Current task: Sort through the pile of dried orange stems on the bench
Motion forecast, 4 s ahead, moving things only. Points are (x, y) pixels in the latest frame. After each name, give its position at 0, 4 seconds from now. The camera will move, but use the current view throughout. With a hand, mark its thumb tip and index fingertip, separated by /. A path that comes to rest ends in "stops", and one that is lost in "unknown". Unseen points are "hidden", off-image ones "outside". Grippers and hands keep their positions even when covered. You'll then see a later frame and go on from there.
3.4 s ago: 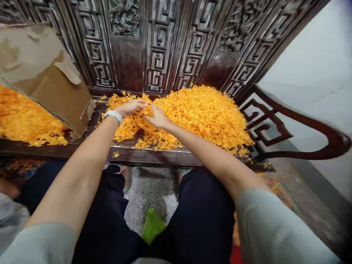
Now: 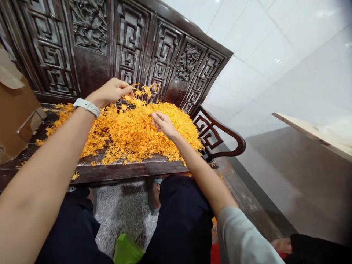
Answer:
right hand: (151, 114)/(149, 118) (169, 114)/(170, 119)

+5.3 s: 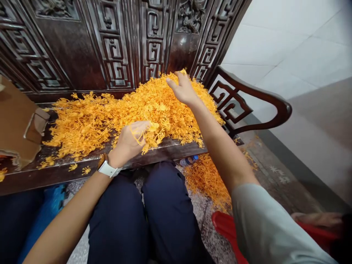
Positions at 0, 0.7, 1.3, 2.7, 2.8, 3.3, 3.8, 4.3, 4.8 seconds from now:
branched orange sprig: (152, 134) (155, 136) (154, 135) (138, 127) (141, 130) (144, 128) (143, 119) (153, 118) (139, 120)
left hand: (140, 136)/(151, 128) (143, 136)/(151, 133) (141, 138)/(149, 134) (134, 127)/(137, 128) (138, 128)/(139, 128) (144, 123)/(142, 125) (144, 122)/(137, 127) (147, 120)/(142, 126) (137, 110)/(137, 118)
right hand: (165, 80)/(168, 75) (160, 103)/(163, 110) (188, 70)/(188, 86) (170, 107)/(171, 98) (163, 122)/(163, 114) (158, 136)/(158, 136) (140, 111)/(139, 112) (166, 85)/(167, 99) (157, 98)/(156, 95)

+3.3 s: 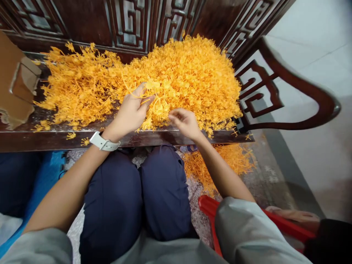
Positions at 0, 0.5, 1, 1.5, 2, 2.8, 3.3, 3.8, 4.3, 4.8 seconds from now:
branched orange sprig: (156, 103) (162, 87) (169, 91) (150, 91) (159, 98) (147, 97) (150, 106) (147, 96) (151, 96) (147, 93)
left hand: (157, 96)/(153, 99) (161, 93)/(150, 99) (161, 92)/(154, 100) (150, 77)/(148, 88) (161, 85)/(146, 101) (151, 85)/(147, 102) (159, 92)/(138, 106) (152, 84)/(148, 89) (156, 93)/(148, 97) (154, 79)/(152, 89)
right hand: (169, 115)/(168, 116) (165, 68)/(158, 74) (198, 43)/(192, 68) (180, 63)/(178, 58) (174, 61)/(178, 76) (155, 73)/(160, 86) (224, 48)/(219, 66) (163, 70)/(160, 74) (166, 63)/(169, 79) (167, 70)/(165, 71)

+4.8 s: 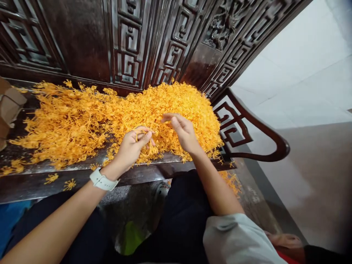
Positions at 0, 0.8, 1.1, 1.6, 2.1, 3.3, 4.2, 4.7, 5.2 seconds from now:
branched orange sprig: (149, 141) (143, 136) (143, 131) (135, 137) (127, 143) (111, 127) (119, 145) (107, 135) (105, 139)
left hand: (156, 131)/(152, 135) (150, 125)/(141, 126) (146, 122)/(139, 122) (140, 120)/(137, 127) (124, 110)/(125, 129) (80, 100)/(81, 113) (110, 112)/(111, 126) (77, 101)/(73, 112) (89, 105)/(89, 119)
right hand: (167, 122)/(164, 119) (173, 119)/(171, 109) (152, 136)/(150, 122) (145, 137)/(142, 132) (139, 153)/(140, 135) (168, 158)/(170, 156) (129, 156)/(130, 136) (138, 151)/(149, 156) (150, 146)/(151, 122)

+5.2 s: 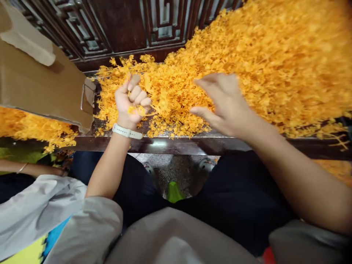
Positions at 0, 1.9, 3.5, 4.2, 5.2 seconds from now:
branched orange sprig: (144, 110) (142, 117) hidden (162, 99) (200, 91)
left hand: (126, 75)/(127, 90) (150, 93)/(142, 103) unknown

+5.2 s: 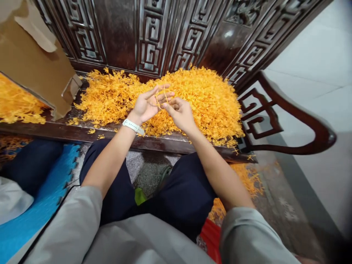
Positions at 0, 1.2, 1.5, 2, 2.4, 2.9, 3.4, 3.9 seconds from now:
branched orange sprig: (162, 98) hidden hidden (263, 152) hidden hidden hidden hidden
orange sprig with florets: hidden hidden hidden hidden hidden hidden (146, 87) (202, 60)
left hand: (156, 85)/(163, 84) (142, 134)/(136, 128) (142, 132)/(135, 127) (139, 130)/(133, 125) (120, 116)/(118, 111) (124, 111)/(125, 110) (125, 106)/(118, 92) (129, 104)/(116, 88)
right hand: (162, 102)/(169, 107) (234, 141)/(241, 140) (232, 146)/(232, 146) (284, 160)/(281, 161) unknown

